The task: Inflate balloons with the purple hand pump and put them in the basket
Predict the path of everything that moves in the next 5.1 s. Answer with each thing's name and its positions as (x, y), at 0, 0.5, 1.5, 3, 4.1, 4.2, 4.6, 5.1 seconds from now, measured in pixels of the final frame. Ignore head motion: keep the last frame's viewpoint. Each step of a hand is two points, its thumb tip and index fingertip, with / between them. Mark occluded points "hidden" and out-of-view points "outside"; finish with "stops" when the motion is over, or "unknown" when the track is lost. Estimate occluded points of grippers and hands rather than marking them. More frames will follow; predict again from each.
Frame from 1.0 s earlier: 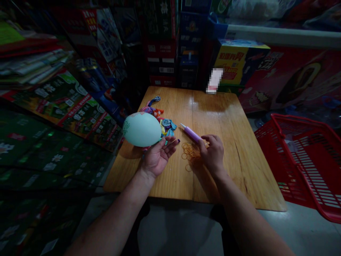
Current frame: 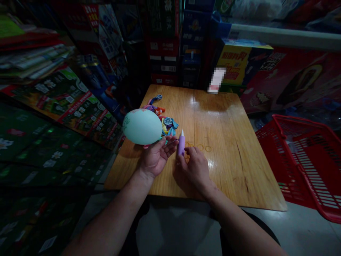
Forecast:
mint green balloon: (142, 127) (150, 187) outside outside outside outside outside outside
left hand: (166, 138)/(169, 138) (188, 197)/(192, 191) unknown
right hand: (182, 156)/(183, 153) (189, 203)/(183, 208) outside (196, 179)/(192, 178) outside outside outside outside

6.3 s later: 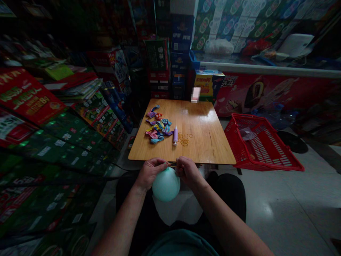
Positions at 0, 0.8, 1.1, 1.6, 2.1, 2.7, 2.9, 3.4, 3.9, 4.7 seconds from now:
mint green balloon: (166, 184) (167, 177) (167, 176) (170, 180) (165, 186) (170, 186) (169, 185) (170, 184) (186, 180) (209, 173)
left hand: (168, 165)/(167, 163) (170, 164)/(172, 162) (170, 163)/(170, 161) (167, 161)/(168, 160) (169, 169)/(170, 164) (166, 166)/(165, 164) (170, 165)/(169, 163) (186, 167)/(186, 167) (209, 164)/(208, 160) (240, 157)/(241, 157)
right hand: (176, 162)/(182, 165) (172, 162)/(171, 165) (171, 163)/(171, 167) (177, 159)/(179, 161) (167, 167)/(169, 169) (172, 170)/(173, 171) (174, 165)/(176, 168) (185, 162)/(187, 165) (210, 161)/(209, 164) (242, 157)/(241, 158)

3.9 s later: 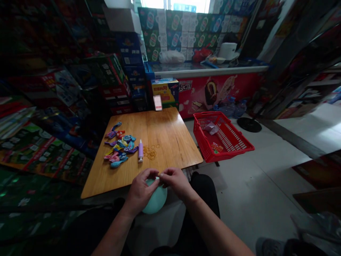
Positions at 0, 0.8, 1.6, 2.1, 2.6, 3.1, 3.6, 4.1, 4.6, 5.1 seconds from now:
mint green balloon: (155, 198) (177, 181) (204, 134) (222, 138) (225, 148) (219, 141) stops
left hand: (159, 179)/(159, 174) (192, 159)/(193, 159) (212, 132)/(205, 129) (228, 131)/(223, 132) (230, 133)/(226, 136) (215, 137)/(213, 138) (142, 174)/(142, 175) (39, 211)/(42, 209) (118, 155)/(121, 153) (124, 144)/(127, 144)
right hand: (159, 175)/(161, 178) (194, 158)/(193, 160) (229, 131)/(226, 133) unknown

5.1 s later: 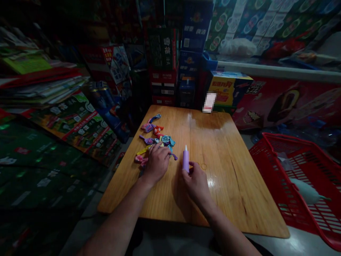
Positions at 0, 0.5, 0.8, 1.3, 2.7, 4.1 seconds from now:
purple hand pump: (186, 161) (211, 157) (210, 161) (210, 160) (198, 159) (183, 169)
purple balloon with white print: (172, 155) (185, 162) (188, 173) (187, 167) (178, 161) (163, 149)
left hand: (170, 155)/(173, 155) (188, 164)/(192, 161) (197, 166)/(200, 168) (187, 163)/(186, 161) (179, 158)/(180, 159) (171, 154)/(171, 152)
right hand: (185, 170)/(186, 164) (202, 170)/(202, 164) (200, 170)/(195, 164) (200, 171)/(199, 169) (187, 168)/(187, 167) (187, 177)/(187, 180)

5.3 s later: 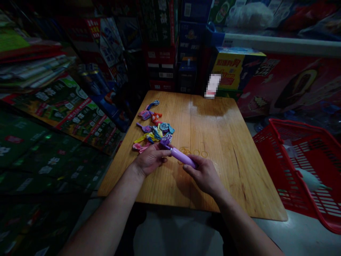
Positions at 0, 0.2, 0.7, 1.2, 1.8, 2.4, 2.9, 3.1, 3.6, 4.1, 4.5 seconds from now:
purple hand pump: (182, 157) (182, 158) (182, 156) (167, 136) (182, 144) (179, 143) (175, 139) (183, 147) (177, 140) (186, 144) (172, 138)
purple balloon with white print: (165, 143) (164, 140) (167, 137) (144, 128) (156, 134) (145, 132) (142, 131) (150, 136) (145, 132) (150, 136) (135, 131)
left hand: (172, 152)/(172, 146) (170, 152)/(171, 146) (172, 148)/(175, 144) (154, 133)/(156, 128) (165, 139)/(170, 136) (162, 137)/(165, 132) (161, 136)/(163, 132) (167, 141)/(170, 135) (164, 137)/(165, 133) (169, 139)/(166, 132) (163, 137)/(161, 131)
right hand: (185, 166)/(183, 161) (184, 166)/(182, 163) (184, 163)/(182, 165) (211, 145)/(208, 149) (204, 150)/(200, 149) (205, 150)/(204, 146) (208, 149)/(208, 145) (202, 151)/(202, 147) (209, 147)/(207, 145) (211, 148)/(206, 146) (214, 148)/(211, 144)

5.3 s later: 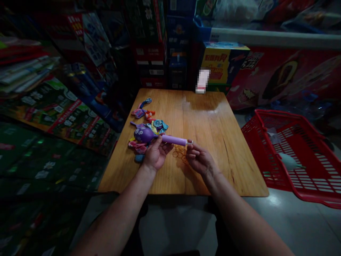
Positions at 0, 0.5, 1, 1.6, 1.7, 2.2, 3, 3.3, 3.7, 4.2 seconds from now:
purple hand pump: (174, 140) (175, 139) (177, 140) (172, 135) (167, 133) (168, 134) (175, 138) (177, 140) (167, 135) (171, 137)
purple balloon with white print: (144, 134) (145, 134) (146, 136) (140, 132) (135, 131) (135, 131) (142, 132) (144, 135) (133, 132) (139, 133)
left hand: (162, 137)/(164, 133) (164, 135)/(166, 133) (164, 137)/(166, 133) (159, 133)/(161, 130) (157, 133)/(159, 130) (158, 133)/(160, 130) (161, 136)/(163, 132) (163, 137)/(164, 133) (155, 133)/(157, 130) (157, 134)/(160, 131)
right hand: (192, 143)/(191, 140) (191, 142)/(191, 138) (194, 141)/(193, 138) (199, 139)/(199, 136) (200, 139)/(200, 136) (201, 139)/(200, 137) (196, 141)/(196, 138) (195, 141)/(195, 139) (203, 139)/(203, 137) (199, 140)/(199, 137)

